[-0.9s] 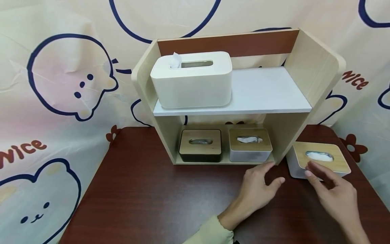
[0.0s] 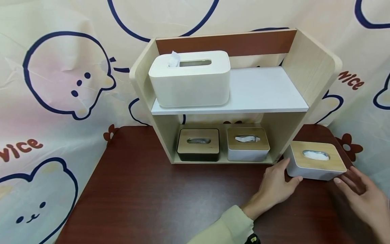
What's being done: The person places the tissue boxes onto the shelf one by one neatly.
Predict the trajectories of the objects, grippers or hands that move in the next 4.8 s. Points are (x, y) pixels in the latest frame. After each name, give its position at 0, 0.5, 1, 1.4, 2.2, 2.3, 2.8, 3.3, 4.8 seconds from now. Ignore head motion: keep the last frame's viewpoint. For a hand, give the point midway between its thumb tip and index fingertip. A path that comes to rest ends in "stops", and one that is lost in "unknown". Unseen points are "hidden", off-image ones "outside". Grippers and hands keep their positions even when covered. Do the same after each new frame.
white tissue box with bamboo lid: (314, 161) (315, 161) (315, 161) (314, 161) (319, 165) (320, 165) (326, 168) (325, 171) (257, 141)
left hand: (292, 166) (289, 162) (292, 162) (293, 164) (295, 164) (296, 164) (296, 165) (292, 168) (228, 147)
right hand: (343, 170) (335, 164) (335, 165) (335, 166) (342, 170) (343, 170) (350, 175) (351, 180) (277, 146)

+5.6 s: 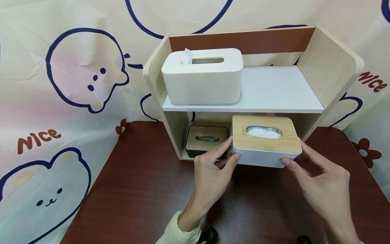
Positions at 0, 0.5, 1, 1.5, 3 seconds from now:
white tissue box with bamboo lid: (265, 140) (273, 141) (287, 132) (294, 101) (286, 76)
left hand: (233, 146) (238, 147) (245, 139) (249, 108) (252, 79)
right hand: (285, 149) (297, 150) (317, 140) (324, 110) (313, 73)

